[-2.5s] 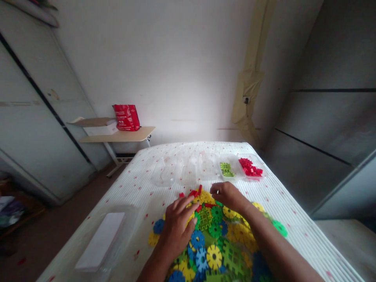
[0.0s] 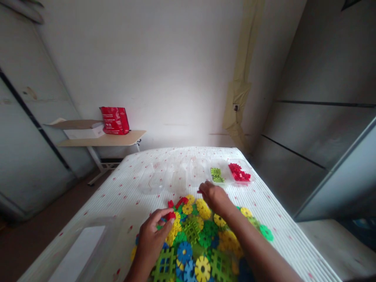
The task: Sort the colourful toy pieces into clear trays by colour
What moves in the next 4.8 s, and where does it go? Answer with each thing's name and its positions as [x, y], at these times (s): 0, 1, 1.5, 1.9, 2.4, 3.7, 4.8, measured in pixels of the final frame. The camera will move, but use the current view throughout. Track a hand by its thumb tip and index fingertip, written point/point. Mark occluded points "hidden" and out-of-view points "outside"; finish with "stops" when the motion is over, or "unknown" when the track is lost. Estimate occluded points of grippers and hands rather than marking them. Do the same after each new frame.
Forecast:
small red toy piece: [171, 204] [171, 204] [171, 204] [171, 204] [171, 204] [171, 204] [205, 181]
left hand: [173, 218]/[172, 211] [175, 218]/[176, 213] [164, 212]/[167, 206] [158, 212]/[161, 208] [159, 212]/[161, 209] [144, 212]/[148, 207] [151, 214]/[153, 209]
right hand: [205, 190]/[203, 192] [187, 225]/[174, 215] [187, 206]/[183, 203] [186, 203]/[184, 198] [192, 200]/[188, 199] [181, 204]/[178, 206] [206, 183]/[203, 182]

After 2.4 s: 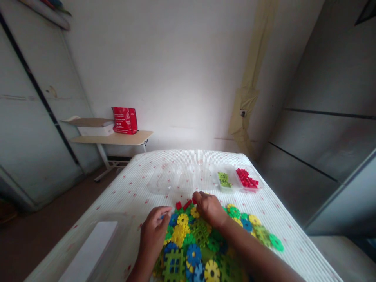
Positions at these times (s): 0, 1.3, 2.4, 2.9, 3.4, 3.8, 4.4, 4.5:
pile of colourful toy pieces: [209, 249] [209, 249] [209, 249] [209, 249] [209, 249] [213, 264] stops
small red toy piece: [179, 205] [179, 205] [214, 184] hidden hidden hidden hidden hidden
left hand: [170, 212]/[171, 209] [155, 210]/[158, 206] [162, 214]/[162, 209] [169, 213]/[171, 211] [172, 217]/[173, 212] outside/[174, 242] outside/[183, 261] outside/[186, 263]
right hand: [201, 203]/[196, 202] [189, 206]/[186, 208] [215, 187]/[212, 186] [251, 182]/[247, 181] [268, 232]/[264, 219] [253, 255]/[248, 222] [235, 252]/[226, 225] [231, 252]/[221, 227]

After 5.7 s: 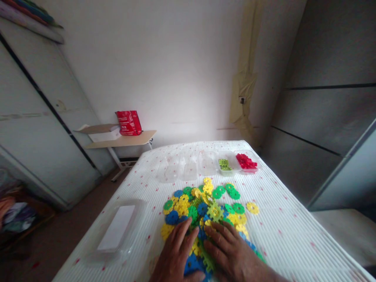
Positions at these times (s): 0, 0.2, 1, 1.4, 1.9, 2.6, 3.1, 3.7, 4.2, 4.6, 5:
pile of colourful toy pieces: [207, 221] [205, 218] [209, 212] [196, 207] [188, 199] stops
lime green square toy piece: [224, 241] [227, 228] [236, 194] [218, 197] [214, 198] [223, 161] [221, 160] hidden hidden hidden hidden
left hand: [199, 273]/[197, 230] [195, 255]/[196, 229] [190, 205]/[192, 189] [177, 199]/[177, 190] [177, 199]/[177, 191] [175, 200]/[176, 192] [175, 200]/[176, 192] [176, 200]/[176, 192] [175, 200]/[175, 193] [190, 216]/[192, 206] [189, 222]/[195, 207]
right hand: [214, 269]/[202, 245] [211, 246]/[204, 233] [237, 201]/[237, 189] [216, 204]/[221, 191] [215, 206]/[218, 193] [227, 164]/[225, 153] [226, 164]/[220, 158] [223, 173]/[220, 174] [217, 201]/[213, 191] [220, 198]/[217, 192] [204, 204]/[199, 207]

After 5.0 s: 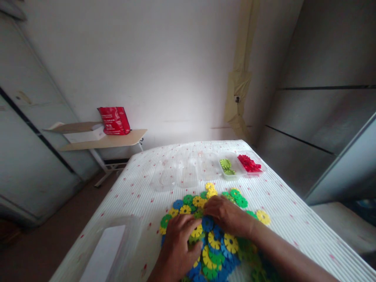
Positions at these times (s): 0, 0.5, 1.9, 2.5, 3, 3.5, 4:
lime green lattice piece: hidden [189, 220] [178, 223] [178, 222] stops
lime green lattice piece: hidden hidden [247, 182] [237, 202] [237, 200] [238, 199] [233, 200]
left hand: [195, 240]/[201, 222] [187, 222]/[191, 213] [178, 216]/[177, 207] [179, 215]/[178, 205] stops
right hand: [211, 218]/[206, 221] [221, 214]/[213, 208] [242, 187]/[242, 178] [234, 209]/[228, 196] [237, 208]/[230, 193] [246, 206]/[230, 188] [240, 205]/[224, 188]

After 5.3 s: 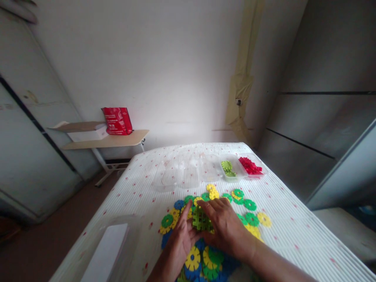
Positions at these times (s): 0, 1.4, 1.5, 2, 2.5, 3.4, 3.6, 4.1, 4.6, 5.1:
lime green lattice piece: hidden hidden hidden [200, 223] [197, 221] [192, 211] [193, 212] [194, 213] [191, 216] [192, 218]
left hand: [182, 218]/[189, 201] [196, 230]/[200, 218] [201, 237]/[205, 222] [197, 237]/[199, 245] [193, 226]/[195, 220] [187, 217]/[187, 211] [191, 220]/[191, 216] [197, 227]/[194, 219] [193, 224]/[195, 217] [194, 223]/[195, 212]
right hand: [206, 233]/[197, 203] [221, 200]/[209, 202] [212, 210]/[201, 213] [220, 221]/[206, 215] [210, 223]/[199, 217] [197, 219]/[196, 203] [195, 219]/[195, 205] [193, 222]/[191, 205] [200, 209]/[191, 205] [199, 212]/[190, 207]

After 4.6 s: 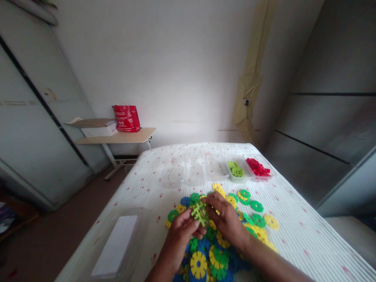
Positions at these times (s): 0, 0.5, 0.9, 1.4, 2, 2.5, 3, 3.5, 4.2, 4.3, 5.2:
lime green lattice piece: [199, 212] [200, 214] [195, 208] [191, 206] [193, 208] [196, 210] [200, 213] [204, 215] [206, 214] [206, 214] [199, 210]
lime green lattice piece: hidden hidden hidden hidden hidden [258, 246] [249, 225] [211, 216] [209, 215] [210, 215] [199, 210]
left hand: [200, 220]/[202, 213] [201, 219]/[202, 209] [192, 213]/[194, 207] [189, 211]/[189, 204] [190, 212]/[191, 205] [193, 214]/[193, 207] [199, 217]/[198, 207] [203, 220]/[203, 209] [203, 222]/[206, 213] [202, 221]/[205, 213] [196, 214]/[196, 211]
right hand: [207, 206]/[199, 202] [206, 209]/[198, 204] [247, 200]/[241, 198] [241, 232]/[236, 230] [242, 239]/[235, 232] [260, 253]/[251, 236] [255, 226]/[242, 215] [213, 226]/[214, 207] [210, 224]/[211, 206] [209, 225]/[210, 207] [239, 250]/[229, 229]

